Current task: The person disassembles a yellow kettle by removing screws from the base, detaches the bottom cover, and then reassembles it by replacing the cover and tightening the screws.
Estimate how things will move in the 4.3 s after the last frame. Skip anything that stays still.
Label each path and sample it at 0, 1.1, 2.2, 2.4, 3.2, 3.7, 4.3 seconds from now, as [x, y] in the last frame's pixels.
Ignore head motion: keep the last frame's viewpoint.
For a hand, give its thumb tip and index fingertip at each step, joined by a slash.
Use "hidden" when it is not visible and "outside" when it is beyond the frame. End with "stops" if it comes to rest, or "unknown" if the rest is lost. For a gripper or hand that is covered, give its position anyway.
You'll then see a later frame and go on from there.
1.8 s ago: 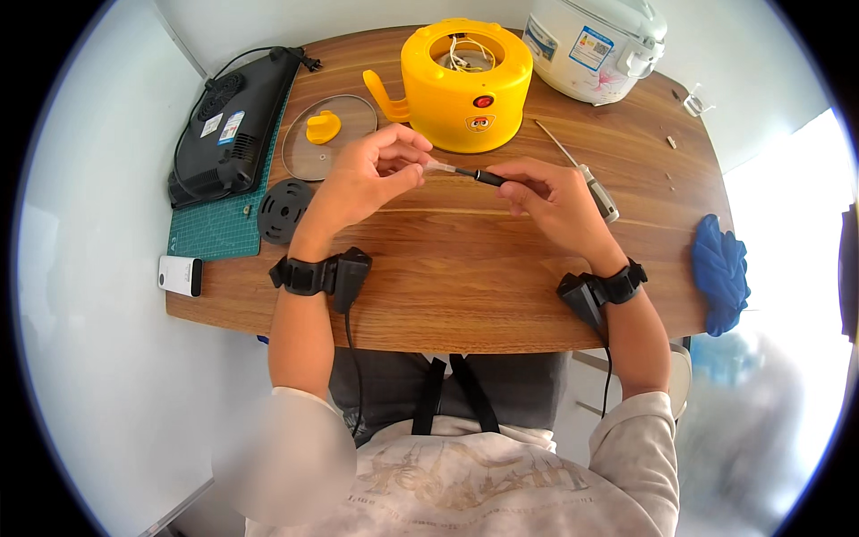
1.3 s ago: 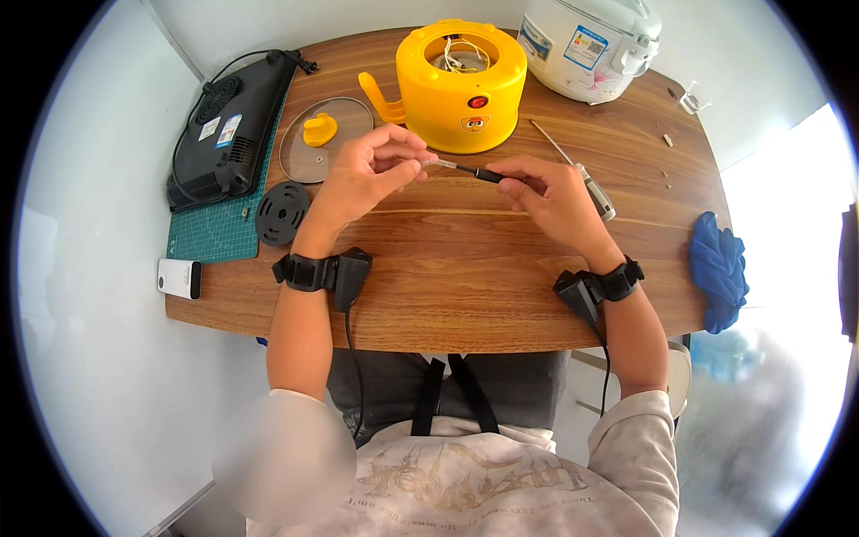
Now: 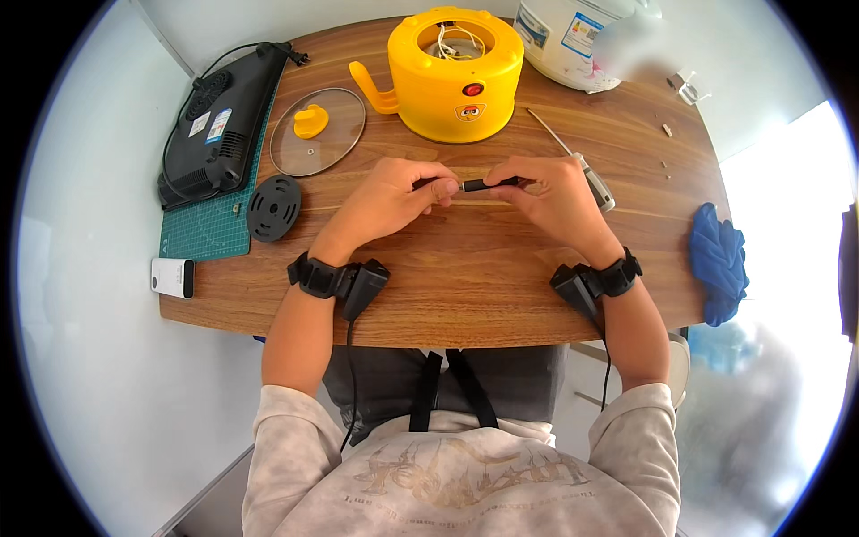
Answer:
black marker pen: [483, 184] [467, 169] [465, 170] [465, 175] [477, 168] [461, 139] [427, 153]
left hand: [458, 191]/[454, 188] [454, 180]/[453, 164] [452, 180]/[450, 166] [454, 185]/[452, 169] [454, 159]/[459, 168] [376, 112]/[437, 115] [361, 132]/[423, 135]
right hand: [497, 188]/[493, 176] [497, 169]/[502, 168] [496, 166]/[500, 169] [495, 172]/[503, 183] [523, 151]/[524, 182] [524, 148]/[514, 179] [513, 159]/[495, 168]

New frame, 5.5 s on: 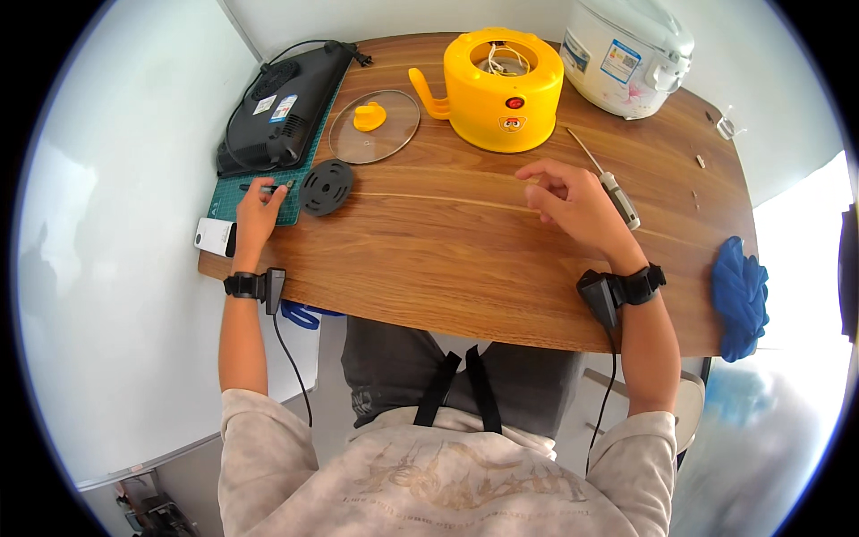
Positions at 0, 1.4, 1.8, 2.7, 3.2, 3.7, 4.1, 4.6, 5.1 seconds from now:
yellow electric kettle: [502, 90] [499, 129] [490, 201] [503, 194] stops
round black vented cover: [326, 187] [326, 187] [326, 187] [326, 187] [326, 187] [338, 190] [334, 199] [354, 179] [501, 172]
left hand: [282, 188]/[271, 182] [355, 254]/[353, 254] [344, 243]/[341, 244] [321, 238]/[318, 240] [329, 217]/[311, 197] [352, 211]/[330, 169] [351, 223]/[340, 181] [375, 231]/[359, 158] [490, 223]/[521, 162]
right hand: [530, 192]/[524, 182] [534, 167]/[538, 118] [523, 252]/[535, 188] [618, 250]/[630, 213] [618, 263]/[626, 222] [619, 267]/[626, 226] unknown

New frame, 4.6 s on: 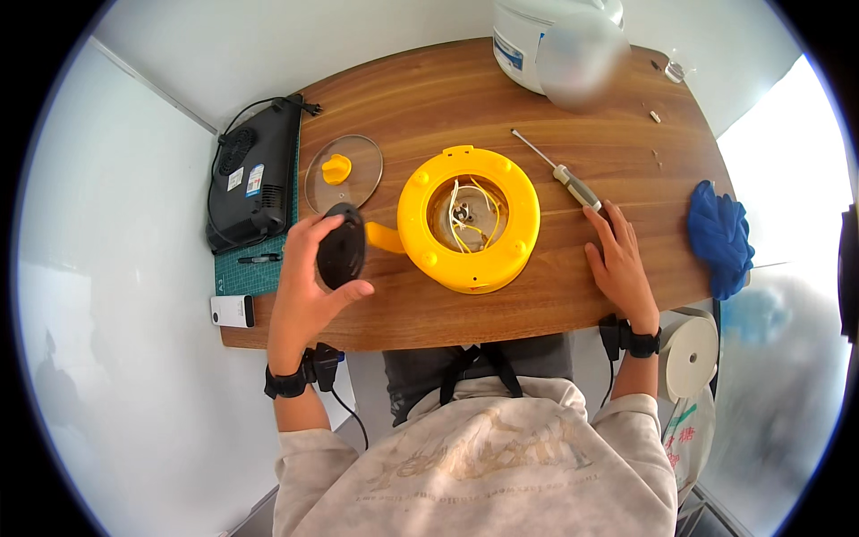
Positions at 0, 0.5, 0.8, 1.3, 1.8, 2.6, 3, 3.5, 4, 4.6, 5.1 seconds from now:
yellow electric kettle: [468, 220] [468, 220] [468, 220] [468, 220] [468, 220] [468, 220] [475, 227] [497, 253] [497, 267] stops
round black vented cover: [341, 247] [463, 210] [467, 214] [471, 212] [468, 214] [470, 216] [471, 220] [497, 248] [497, 263] [497, 273] [496, 274]
grey-handled screwdriver: [562, 175] [562, 175] [562, 175] [562, 175] [562, 175] [562, 175] [562, 175] [562, 175] [599, 164] [574, 153] [559, 150]
left hand: [373, 284]/[339, 225] [465, 254]/[477, 195] [481, 264]/[477, 197] [487, 263]/[480, 195] [472, 255]/[479, 196] [475, 272]/[471, 199] [486, 272]/[463, 196] [468, 278]/[479, 202] [477, 298]/[476, 231] [474, 317]/[481, 267] [469, 315]/[485, 269]

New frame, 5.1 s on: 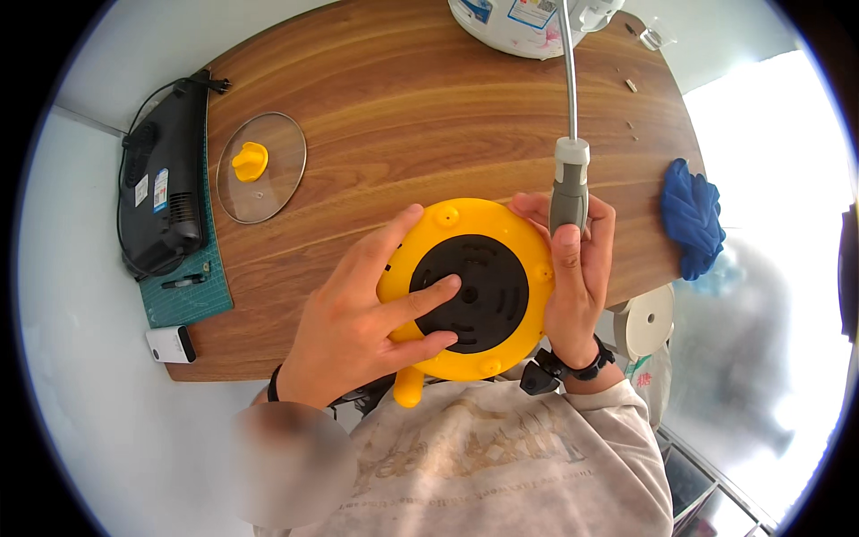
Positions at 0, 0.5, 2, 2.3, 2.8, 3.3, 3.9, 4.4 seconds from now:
yellow electric kettle: [467, 290] [474, 277] [466, 271] stops
grey-handled screwdriver: [572, 153] [581, 145] [642, 233] [628, 236] [620, 222] [627, 236] stops
small metal screw: [207, 267] [207, 267] [210, 246] [240, 257] [376, 300] [456, 269] [466, 272] [475, 283]
left hand: [440, 340]/[457, 290] [445, 307]/[467, 272] [210, 255]/[209, 247] [212, 260]/[208, 253] [364, 314]/[359, 302] [446, 279]/[443, 261] [444, 278]/[452, 266] [455, 288]/[461, 269]
right hand: [570, 228]/[560, 195] [577, 207]/[568, 182] [630, 269]/[623, 249] [620, 272]/[611, 252] [614, 260]/[604, 241] [619, 272]/[612, 252] unknown

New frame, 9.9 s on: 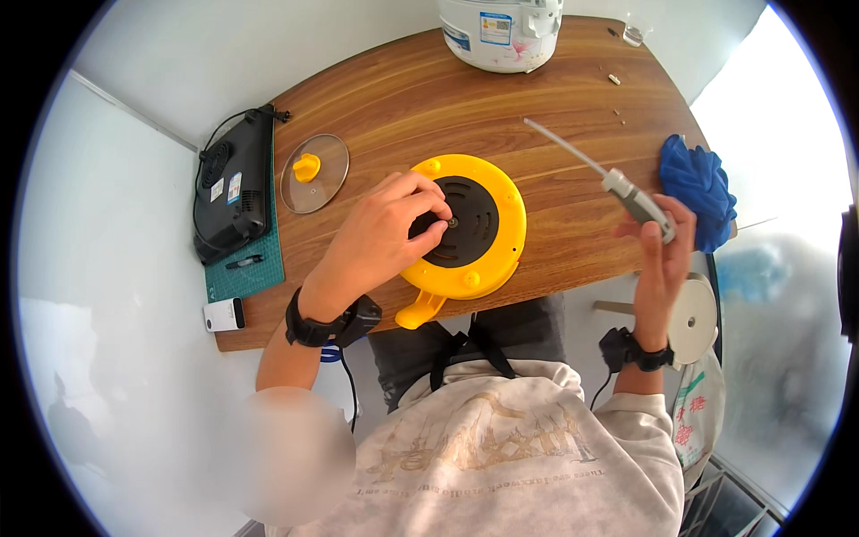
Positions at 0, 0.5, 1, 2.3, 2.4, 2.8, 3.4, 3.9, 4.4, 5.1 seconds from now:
grey-handled screwdriver: [616, 181] [554, 183] [503, 175] [447, 188] [440, 190] [416, 196] [408, 190] [424, 178] [403, 195] [416, 187]
small metal screw: [454, 222] [455, 220] [454, 221] [457, 220] [456, 220] [448, 224] [422, 238] [418, 242] [415, 246] [410, 242]
left hand: [439, 229]/[439, 219] [445, 225]/[444, 216] [443, 226]/[445, 216] [442, 223]/[447, 213] [442, 226]/[445, 215] [446, 222]/[449, 207] [445, 224]/[449, 215] [454, 223]/[454, 205] [453, 218]/[452, 208] [453, 212]/[459, 208]
right hand: [651, 222]/[654, 199] [623, 184]/[627, 86] [560, 156]/[522, 69] [484, 181]/[407, 120] [478, 180]/[390, 127] [438, 185]/[351, 162] [413, 163]/[338, 148] [411, 198]/[391, 137] [402, 185]/[352, 142] [410, 180]/[402, 125]

